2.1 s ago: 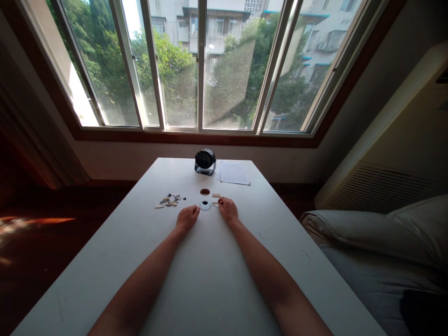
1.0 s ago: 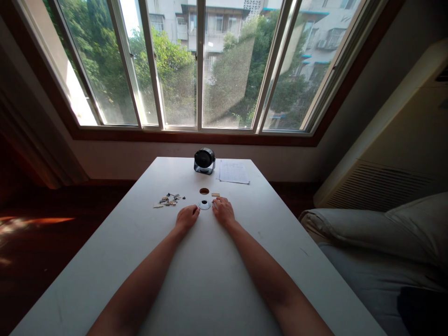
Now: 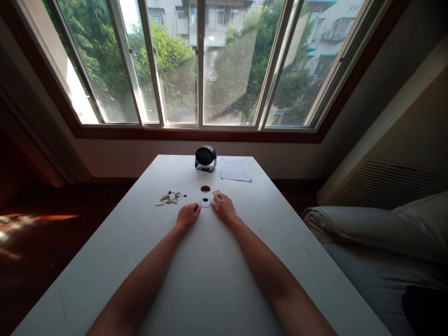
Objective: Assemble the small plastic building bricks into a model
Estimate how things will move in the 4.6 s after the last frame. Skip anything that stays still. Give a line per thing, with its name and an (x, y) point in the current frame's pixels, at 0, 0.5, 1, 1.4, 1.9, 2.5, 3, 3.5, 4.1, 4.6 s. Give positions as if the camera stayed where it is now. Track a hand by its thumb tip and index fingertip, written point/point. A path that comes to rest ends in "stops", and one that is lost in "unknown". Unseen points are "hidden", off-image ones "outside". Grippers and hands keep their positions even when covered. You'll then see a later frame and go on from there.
left hand: (200, 207)/(199, 212) (200, 207)/(199, 213) (199, 206)/(198, 211) (185, 202)/(184, 199) (173, 200)/(175, 197) (173, 201)/(176, 201) (188, 205)/(191, 205) (179, 200)/(182, 198) (194, 206)/(194, 206) (203, 211)/(199, 202)

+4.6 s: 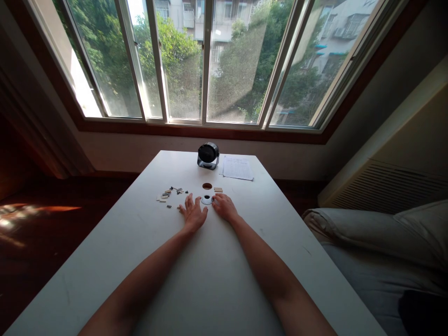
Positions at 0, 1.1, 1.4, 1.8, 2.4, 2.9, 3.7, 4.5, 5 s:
small tan brick: (187, 209) (187, 209) (187, 209) (187, 209) (187, 209) (187, 209) hidden (201, 200) (204, 203)
left hand: (205, 208)/(201, 199) (191, 201)/(193, 202) (194, 204)/(195, 201) (178, 197)/(180, 196) (174, 196)/(173, 194) (176, 197)/(176, 195) (197, 205)/(199, 205) (200, 201)/(200, 200) (205, 204)/(203, 203)

